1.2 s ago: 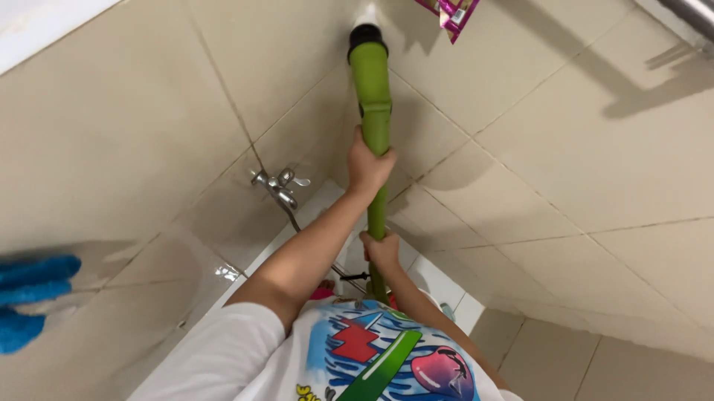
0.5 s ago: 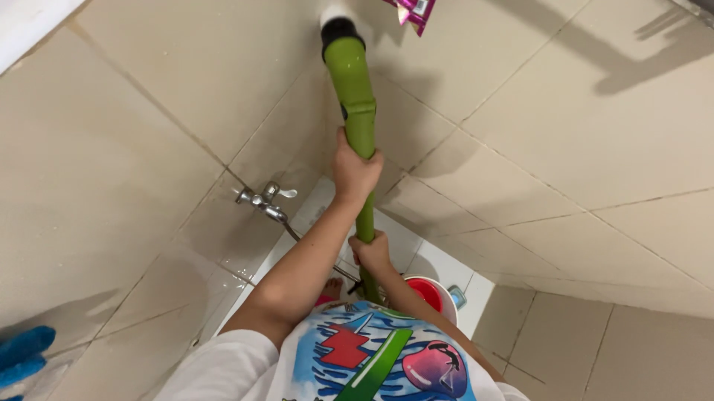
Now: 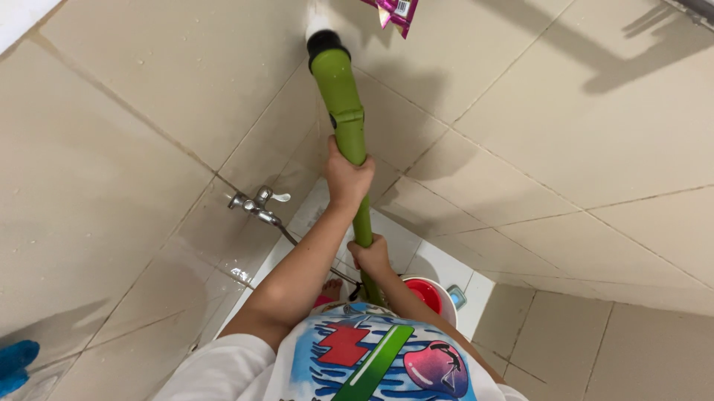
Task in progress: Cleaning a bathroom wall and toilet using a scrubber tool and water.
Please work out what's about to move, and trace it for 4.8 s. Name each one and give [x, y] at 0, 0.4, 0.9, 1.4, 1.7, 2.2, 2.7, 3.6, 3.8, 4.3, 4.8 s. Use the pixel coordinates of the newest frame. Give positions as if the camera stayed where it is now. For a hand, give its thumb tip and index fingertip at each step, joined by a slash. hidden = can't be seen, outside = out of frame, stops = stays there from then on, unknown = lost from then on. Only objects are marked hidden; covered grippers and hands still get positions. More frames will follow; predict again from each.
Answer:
green long-handled electric scrubber: [351, 145] [350, 144] [353, 139] [348, 154] [354, 137] [347, 161] [349, 153] [351, 152] [348, 162] stops
left hand: [366, 155]/[347, 143] [367, 153]/[348, 138] [370, 147]/[351, 131] [364, 162]/[348, 150] [372, 147]/[353, 134] [362, 169]/[348, 158] [367, 162]/[351, 150] [370, 160]/[353, 146] [364, 168]/[346, 156] stops
right hand: [350, 243]/[354, 251] [352, 241]/[357, 247] [355, 238]/[361, 246] [356, 249]/[363, 259] [359, 238]/[363, 245] [358, 256]/[365, 263] [358, 249]/[364, 257] [363, 250]/[369, 256] [364, 256]/[370, 262] stops

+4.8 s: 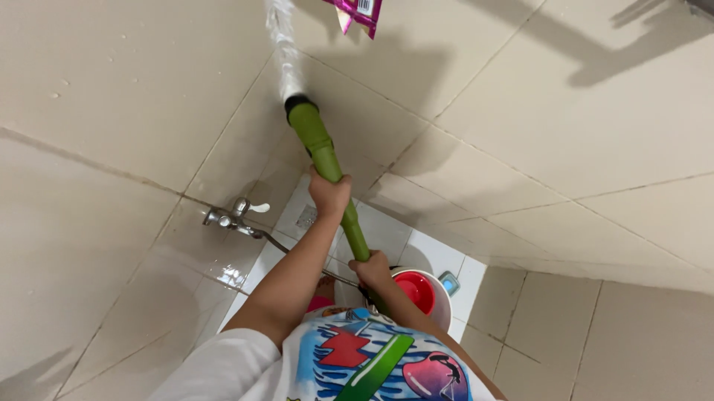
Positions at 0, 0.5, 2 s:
green long-handled electric scrubber: [329, 169] [324, 165] [332, 143]
left hand: [345, 174]/[326, 165] [340, 171]/[321, 164] [355, 148]/[333, 134]
right hand: [351, 263]/[356, 266] [352, 257]/[360, 264] [368, 247]/[374, 248]

